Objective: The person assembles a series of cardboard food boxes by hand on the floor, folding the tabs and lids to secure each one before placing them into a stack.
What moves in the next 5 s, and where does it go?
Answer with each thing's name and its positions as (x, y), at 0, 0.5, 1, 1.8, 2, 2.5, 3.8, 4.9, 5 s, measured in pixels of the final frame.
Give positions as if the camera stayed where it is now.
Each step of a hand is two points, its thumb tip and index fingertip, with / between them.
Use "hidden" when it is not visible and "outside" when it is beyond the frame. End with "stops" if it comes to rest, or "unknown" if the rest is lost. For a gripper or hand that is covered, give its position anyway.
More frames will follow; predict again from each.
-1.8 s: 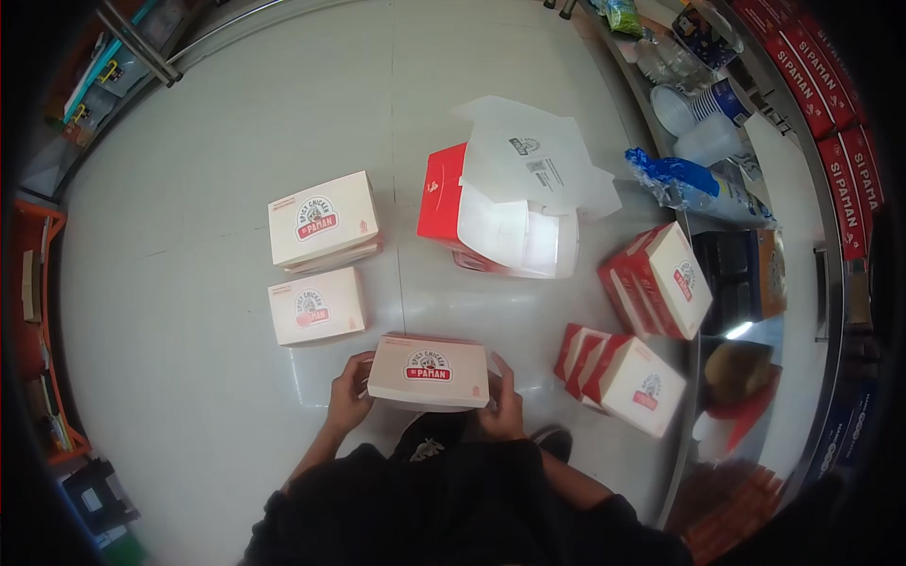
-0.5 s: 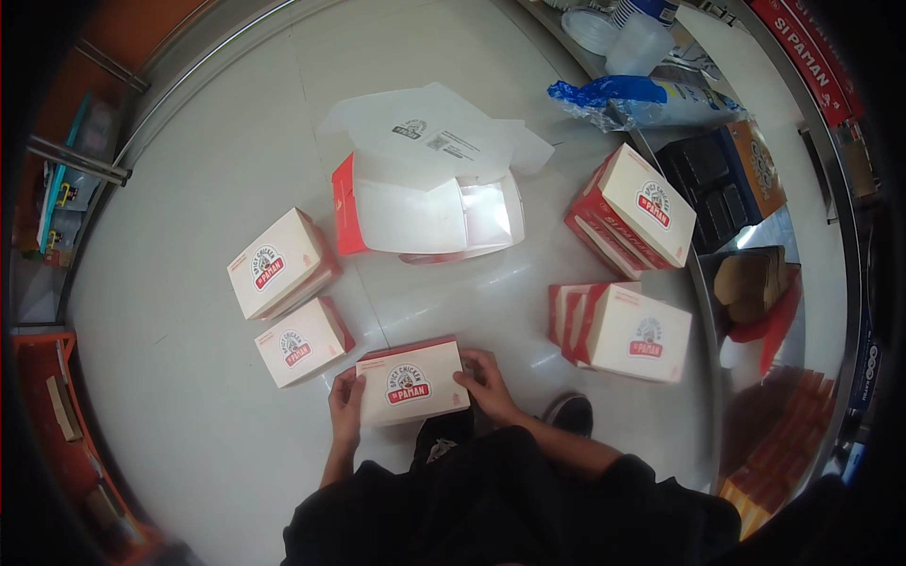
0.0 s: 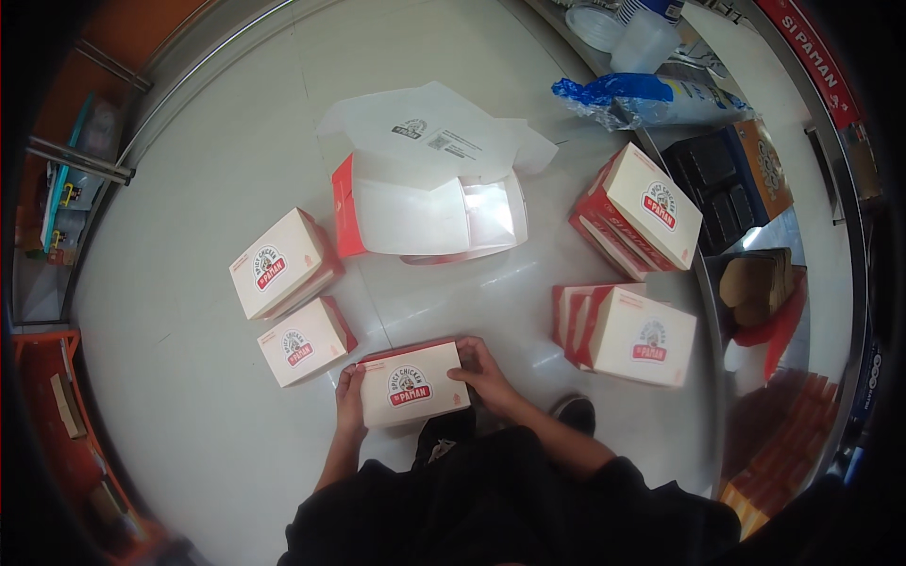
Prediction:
cream and red cardboard food box: (412, 382) (431, 360) (434, 361) (453, 368) (459, 378) (462, 382) (459, 399) (425, 335) (408, 337)
left hand: (359, 366)/(366, 369) (410, 406)/(404, 365) (396, 381)/(383, 347) (438, 387)/(435, 348) (445, 394)/(450, 373) (452, 381)/(443, 339) (441, 396)/(426, 347) (400, 329)/(400, 318) (395, 342)/(397, 331)
right hand: (451, 369)/(456, 348) (473, 396)/(458, 368) (473, 391)/(471, 357) (492, 388)/(511, 343) (497, 381)/(480, 346) (495, 379)/(494, 352) (506, 389)/(519, 344) (481, 364)/(484, 332) (473, 359)/(472, 329)

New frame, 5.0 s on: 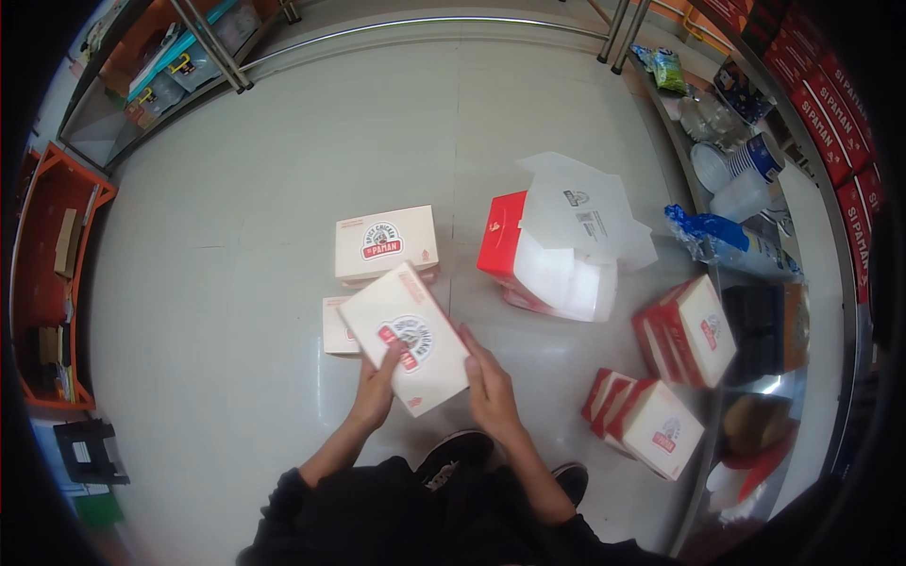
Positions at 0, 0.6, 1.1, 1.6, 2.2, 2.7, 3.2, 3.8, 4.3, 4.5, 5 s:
cream and red cardboard food box: (406, 338) (290, 409) stops
cream and red cardboard food box: (548, 238) (482, 249) (422, 305) (429, 372) (441, 396) (432, 400) (435, 408) (445, 442) (439, 457) (431, 440) (415, 436)
left hand: (393, 343)/(395, 332) (348, 321)/(292, 289) (375, 277)/(377, 288) (392, 352)/(388, 356) (358, 320)/(389, 303) (400, 339)/(400, 327) (388, 342)/(386, 344) (393, 368)/(400, 360) (393, 375)/(373, 377) (403, 375)/(392, 366) (428, 397)/(435, 380)
right hand: (471, 359)/(470, 330) (516, 286)/(523, 279) (536, 325)/(515, 316) (494, 349)/(483, 324) (496, 344)/(491, 324) (502, 342)/(487, 345) (511, 351)/(494, 345) (497, 373)/(492, 351) (489, 386)/(493, 383) (481, 387)/(487, 367) (442, 405)/(441, 397)

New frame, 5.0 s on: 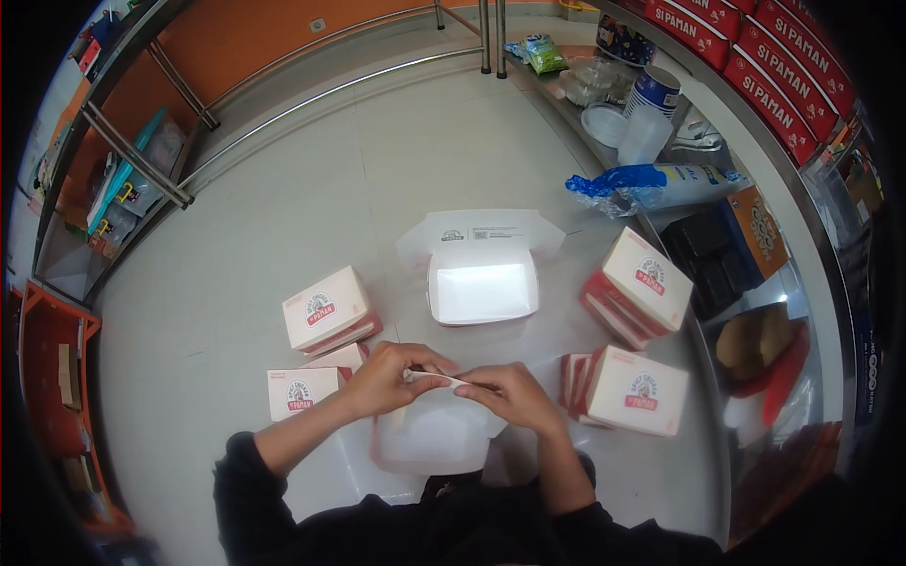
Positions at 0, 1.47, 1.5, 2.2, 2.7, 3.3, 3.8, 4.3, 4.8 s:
cream and red cardboard food box: (436, 424) (439, 419) (441, 419) (451, 422) (453, 414) (439, 383) stops
left hand: (446, 383)/(453, 366) (418, 379)/(410, 342) (413, 366)/(402, 326) (410, 410)/(412, 402) (399, 380)/(383, 375) (379, 396)/(379, 392) (398, 407)/(392, 399) (400, 414)/(392, 403) (402, 412)/(392, 375)
right hand: (460, 391)/(458, 383) (471, 409)/(481, 405) (480, 401)/(484, 404) (496, 381)/(503, 361) (500, 365)/(502, 361) (506, 380)/(492, 356) (492, 393)/(491, 357) (490, 396)/(485, 354) (489, 401)/(485, 357)

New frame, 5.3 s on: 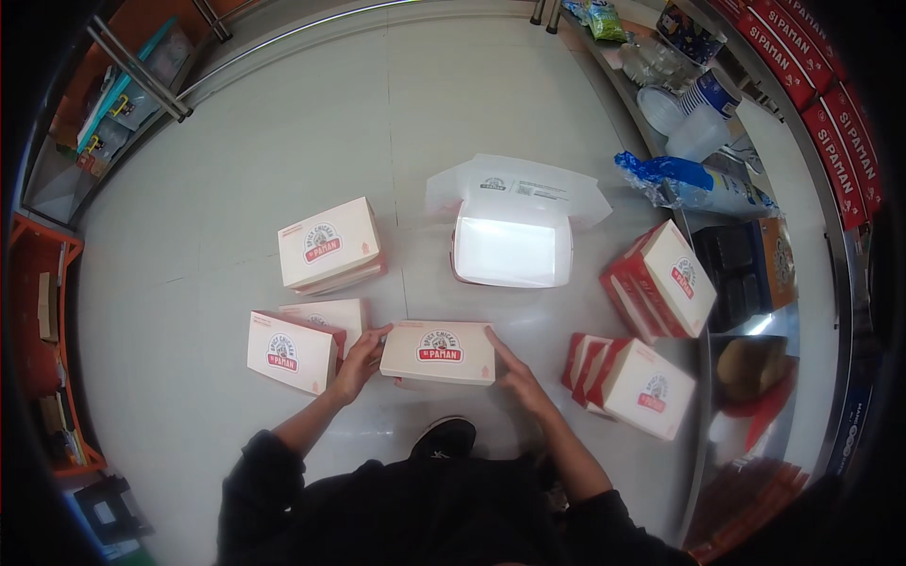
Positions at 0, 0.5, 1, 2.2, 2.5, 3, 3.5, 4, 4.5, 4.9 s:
cream and red cardboard food box: (439, 352) (442, 356) (438, 357) (416, 359) (415, 356) (344, 363) (321, 379) (303, 383) (323, 398) (373, 375)
left hand: (381, 346)/(386, 326) (396, 344)/(392, 333) (407, 345)/(395, 328) (417, 399)/(422, 365) (415, 389)/(422, 361) (425, 394)/(404, 335) (411, 376)/(388, 341) (391, 375)/(380, 348) (416, 404)/(387, 354) (363, 367)/(350, 356)
right hand: (493, 375)/(493, 328) (489, 346)/(490, 336) (483, 365)/(492, 335) (487, 396)/(477, 364) (493, 388)/(484, 355) (477, 369)/(518, 305) (446, 407)/(460, 338) (463, 396)/(443, 337) (466, 349)/(457, 321) (534, 301)/(546, 278)

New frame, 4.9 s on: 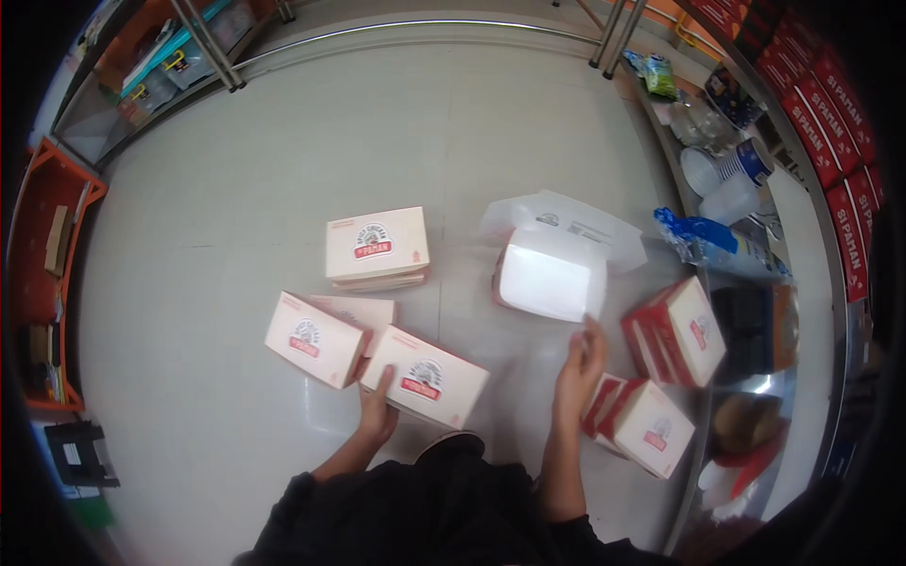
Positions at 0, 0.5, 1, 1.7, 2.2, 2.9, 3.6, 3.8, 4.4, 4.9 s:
cream and red cardboard food box: (426, 378) (388, 301) (400, 322) stops
cream and red cardboard food box: (553, 260) (553, 262) (554, 263) (515, 302) (486, 335) (475, 371) (461, 364) (451, 365) (464, 384) (470, 387)
cream and red cardboard food box: (365, 318) (311, 286) (321, 290) stops
left hand: (390, 369)/(377, 356) (350, 305)/(336, 306) (414, 323)/(387, 300) (423, 344)/(433, 292) (420, 345)/(417, 298) (431, 378)/(420, 350) (414, 334)/(411, 309) (405, 337)/(400, 302) (433, 331)/(426, 298) (408, 321)/(430, 320)
right hand: (570, 333)/(582, 314) (600, 298)/(606, 295) (607, 294)/(610, 295) (589, 366)/(592, 357) (599, 376)/(607, 330) (522, 383)/(530, 327) (535, 372)/(536, 330) (591, 367)/(550, 325) (532, 347)/(510, 352) (541, 347)/(531, 333)

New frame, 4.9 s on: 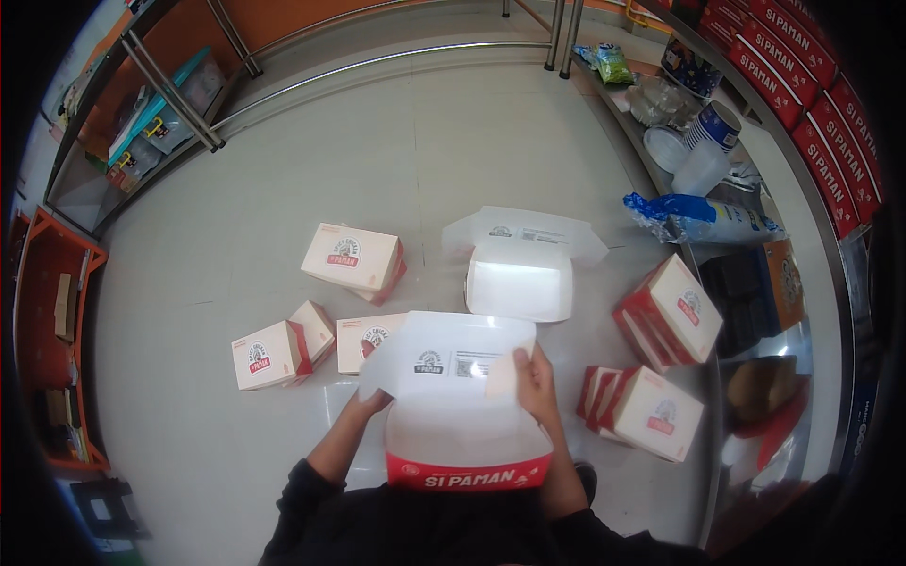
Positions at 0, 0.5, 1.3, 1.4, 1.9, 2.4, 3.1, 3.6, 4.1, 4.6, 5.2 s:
cream and red cardboard food box: (462, 402) (478, 363) (721, 365) (706, 375) (667, 435) (628, 429) (605, 388) (579, 393) (598, 339) (588, 315) (583, 355)
left hand: (390, 348)/(414, 345) (426, 270)/(439, 271) (680, 166)/(699, 165) (683, 194)/(694, 175) (665, 266)/(687, 249) (618, 272)/(604, 268) (616, 327)/(600, 313) (575, 320)/(567, 317) (515, 312)/(526, 261) (528, 339)/(533, 267) (546, 360)/(561, 284)
right hand: (517, 351)/(507, 339) (568, 298)/(554, 282) (825, 277)/(818, 248) (811, 294)/(813, 260) (782, 316)/(779, 300) (727, 320)/(730, 316) (664, 332)/(659, 319) (660, 341)/(658, 336) (713, 309)/(701, 285) (655, 344)/(693, 267) (626, 379)/(648, 302)

